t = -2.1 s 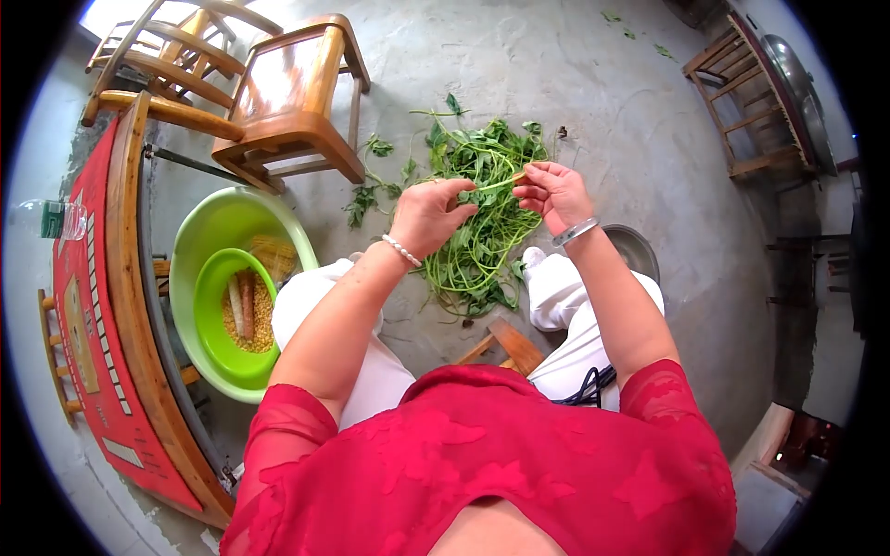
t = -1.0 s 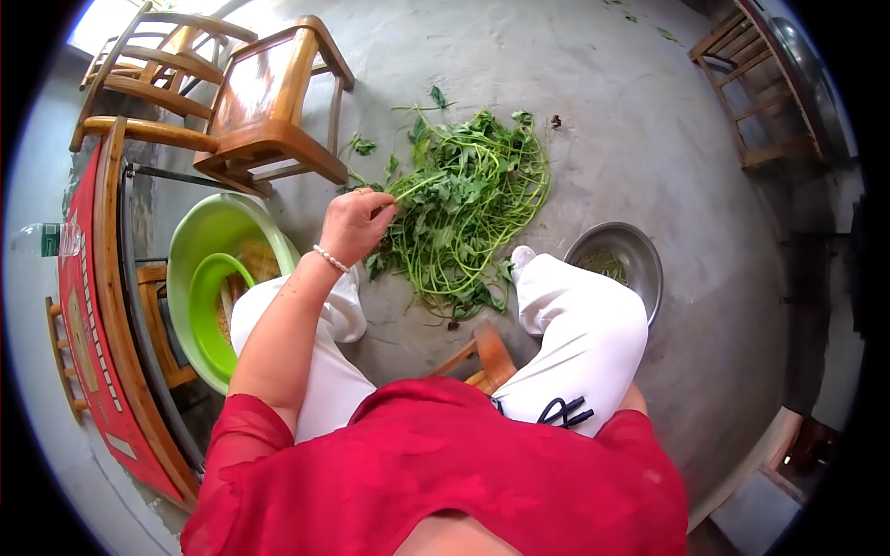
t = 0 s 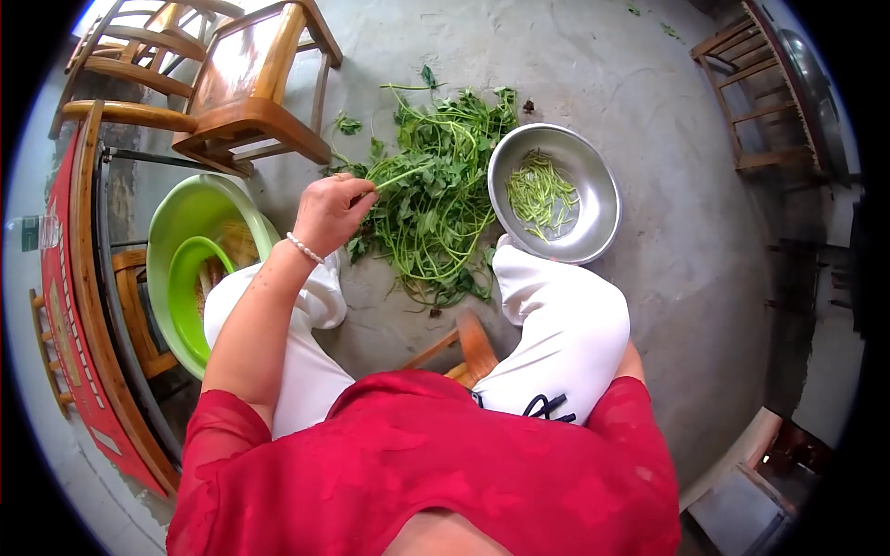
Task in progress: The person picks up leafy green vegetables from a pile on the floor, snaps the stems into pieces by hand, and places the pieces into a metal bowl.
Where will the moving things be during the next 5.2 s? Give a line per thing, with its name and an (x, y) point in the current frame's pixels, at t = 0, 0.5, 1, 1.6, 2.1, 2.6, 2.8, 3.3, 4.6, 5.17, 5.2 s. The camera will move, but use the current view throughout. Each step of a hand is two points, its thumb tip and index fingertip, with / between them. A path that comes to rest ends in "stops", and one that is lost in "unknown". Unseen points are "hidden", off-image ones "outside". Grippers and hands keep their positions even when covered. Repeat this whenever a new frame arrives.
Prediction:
metal bowl: (555, 193) (527, 204) stops
thin green stem: (398, 178) (411, 209) (403, 207) (452, 186) (426, 190) (414, 195) (406, 184) (404, 196) (424, 167) (419, 189) (421, 184)
left hand: (371, 196)/(371, 188) (386, 221)/(384, 215) (379, 220)/(380, 211) (407, 224)/(408, 218) (405, 209)/(404, 205) (399, 201)/(397, 195) (385, 178)/(385, 175) (398, 193)/(400, 193) (365, 169)/(365, 174) (397, 202)/(397, 192) (396, 201)/(396, 192)
right hand: (563, 317)/(564, 318) (490, 189)/(486, 174) (429, 209)/(434, 215) (509, 128)/(506, 137) (527, 151)/(528, 151) (420, 185)/(418, 188) (425, 189)/(426, 183) (412, 210)/(415, 199) (465, 144)/(464, 147) (439, 166)/(441, 169) (439, 167)/(441, 167)

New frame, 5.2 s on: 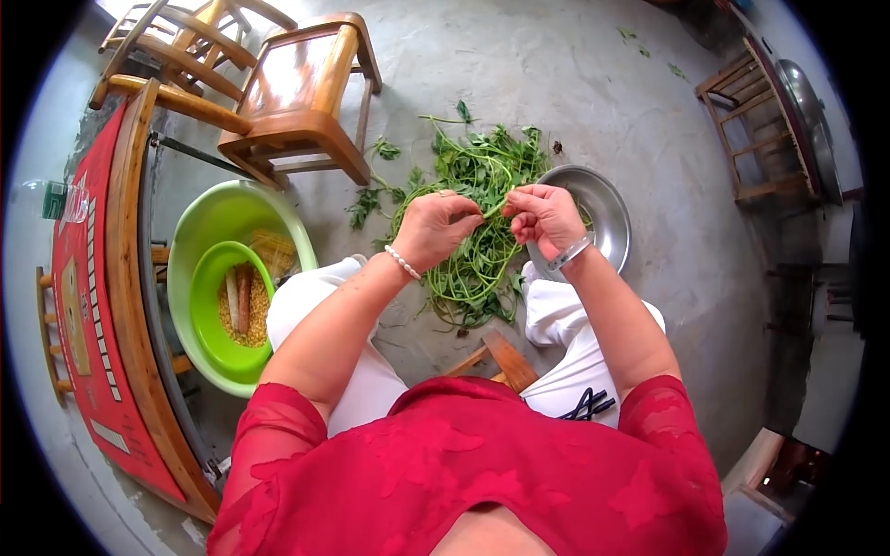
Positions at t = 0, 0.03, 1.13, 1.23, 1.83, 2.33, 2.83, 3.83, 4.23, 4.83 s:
thin green stem: (495, 210) (497, 206) (493, 213) (496, 211) (491, 210) (488, 214) (487, 218) (567, 192) (554, 199) hidden
left hand: (476, 219)/(475, 211) (475, 218)/(474, 211) (481, 221)/(479, 222) (481, 221)/(480, 222) (480, 213)/(476, 209) (479, 220)/(480, 204) (479, 217)/(478, 213) (457, 208)/(456, 207) (434, 194)/(429, 194) (431, 178)/(442, 180)
right hand: (514, 193)/(513, 195) (514, 193)/(513, 193) (504, 199)/(502, 204) (513, 190)/(511, 195) (505, 206)/(503, 208) (495, 214)/(493, 213) (493, 215)/(489, 218) (571, 195)/(572, 192) (554, 199)/(559, 199) (500, 281)/(509, 279)

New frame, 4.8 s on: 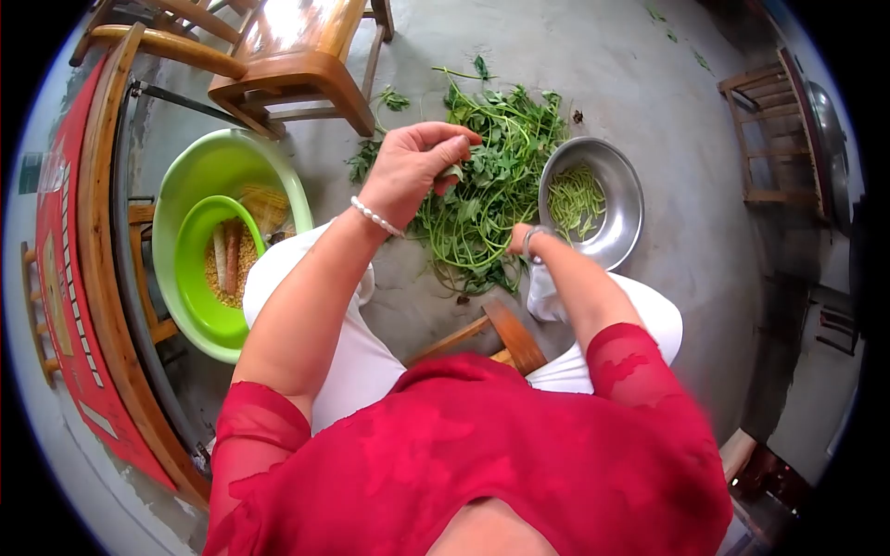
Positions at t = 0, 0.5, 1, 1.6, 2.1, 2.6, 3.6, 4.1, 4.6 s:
long leafy vine: hidden (484, 240) (480, 161) (523, 174) (494, 190) (510, 164) hidden hidden hidden
thin green stem with leaf: hidden hidden (469, 174) (502, 186) (480, 186) (491, 192) (497, 201) stops
left hand: (465, 137)/(475, 140) (458, 125)/(461, 148) (466, 169)/(467, 162) (495, 197)/(483, 198) (466, 181)/(463, 175) (492, 164)/(489, 171) (488, 196)/(488, 200) (484, 196)/(484, 192) (485, 195)/(483, 188)
right hand: (509, 251)/(518, 249) (495, 217)/(493, 224) (482, 160)/(484, 165) (515, 204)/(506, 179) (498, 216)/(498, 210) (527, 166)/(518, 151) (568, 159)/(575, 123) (512, 200)/(513, 193) (506, 205)/(509, 198)

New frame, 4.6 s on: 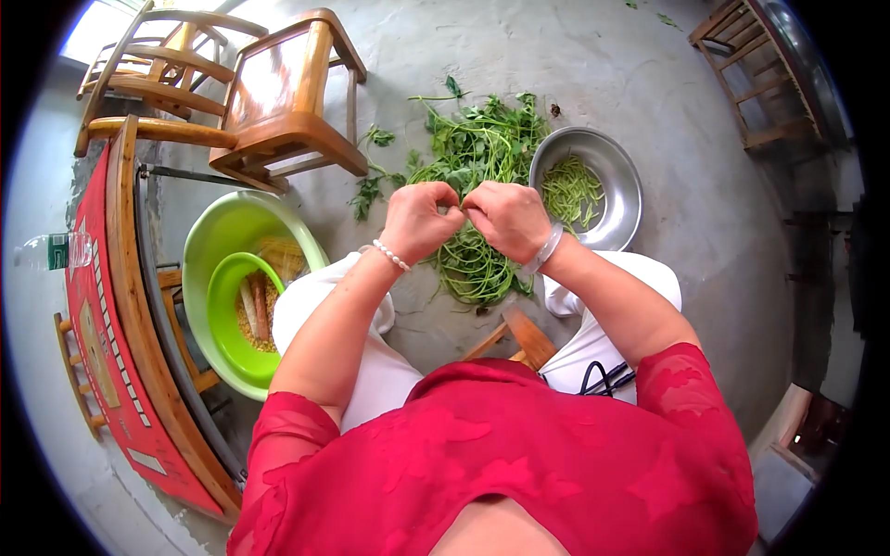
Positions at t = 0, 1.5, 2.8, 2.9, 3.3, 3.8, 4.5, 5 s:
thin green stem with leaf: (462, 208) (492, 166) (552, 116) (577, 109) (501, 156) (485, 173) (476, 192) (487, 185)
left hand: (452, 208)/(450, 202) (456, 203)/(453, 206) (330, 154)/(332, 152) (319, 156)/(323, 152) (461, 178)/(462, 169) (473, 199)/(469, 196) stops
right hand: (471, 213)/(472, 206) (538, 119)/(534, 120) (620, 99)/(617, 98) (630, 99)/(627, 97) (521, 132)/(519, 133) (504, 157)/(498, 138) (483, 187)/(483, 191) (540, 127)/(536, 126)

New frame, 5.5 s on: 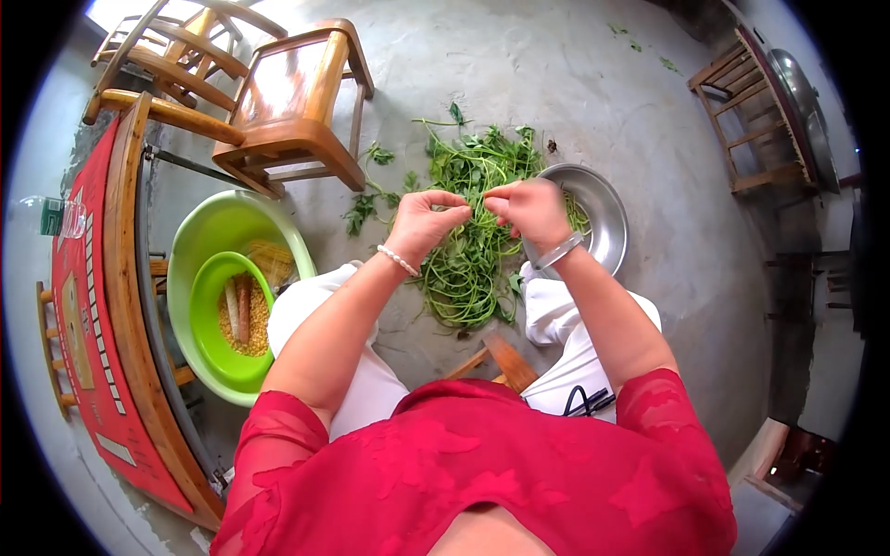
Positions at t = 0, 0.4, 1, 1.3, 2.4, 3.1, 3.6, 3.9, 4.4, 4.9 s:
thin green stem with leaf: (477, 208) (475, 212) (474, 216) (480, 213) (549, 160) (484, 207) (471, 224) (477, 216) (482, 222) (474, 226)
left hand: (468, 210)/(465, 209) (470, 216)/(468, 207) (469, 210)/(465, 208) (465, 209)/(461, 208) (327, 161)/(330, 165) (467, 221)/(464, 216) (462, 229)/(459, 223) (460, 230)/(457, 224) (471, 237)/(467, 231) (463, 232)/(458, 227)
right hand: (489, 203)/(487, 198) (481, 212)/(478, 213) (479, 216)/(477, 220) (496, 195)/(496, 196) (589, 150)/(581, 152) (511, 189)/(505, 192) (486, 230)/(486, 225) (491, 213)/(493, 211) (493, 199)/(492, 200) (571, 170)/(576, 159)

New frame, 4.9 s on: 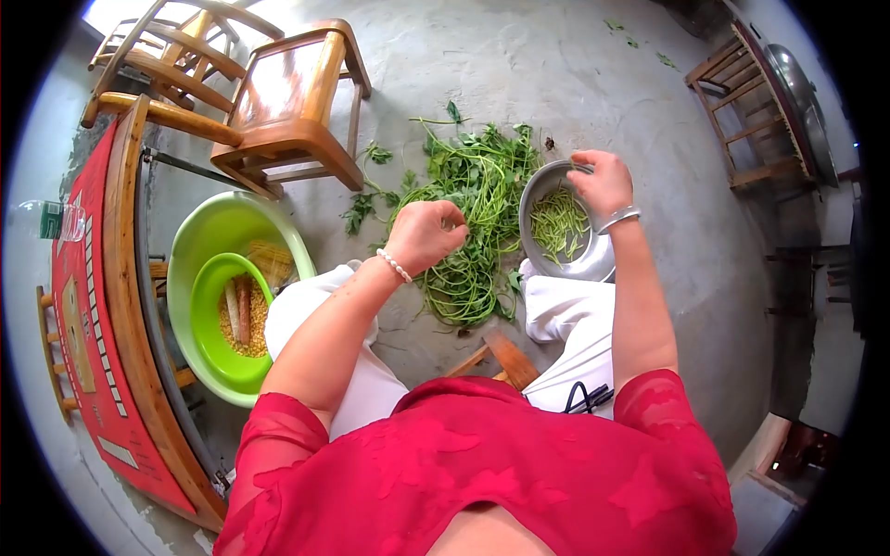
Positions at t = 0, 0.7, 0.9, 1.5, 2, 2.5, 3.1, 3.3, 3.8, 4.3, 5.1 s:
thin green stem with leaf: (473, 222) (471, 208) (472, 211) (468, 216) (470, 216) (514, 174) (482, 202) (485, 191) (478, 207) (480, 217) (478, 220)
left hand: (462, 229)/(456, 224) (458, 206)/(458, 194) (465, 212)/(464, 205) (464, 216)/(462, 220) (454, 191)/(455, 194) (429, 195)/(426, 196) (462, 219)/(460, 205) (459, 216)/(456, 208) (459, 218)/(455, 213) (471, 233)/(467, 228) (468, 224)/(462, 222)
right hand: (569, 166)/(574, 154) (483, 216)/(481, 210) (480, 221)/(479, 217) (476, 218)/(473, 216) (482, 206)/(480, 208) (545, 156)/(543, 159) (510, 179)/(512, 186) (513, 178)/(512, 182) (497, 213)/(495, 206) (490, 198)/(485, 201) (536, 180)/(538, 169)

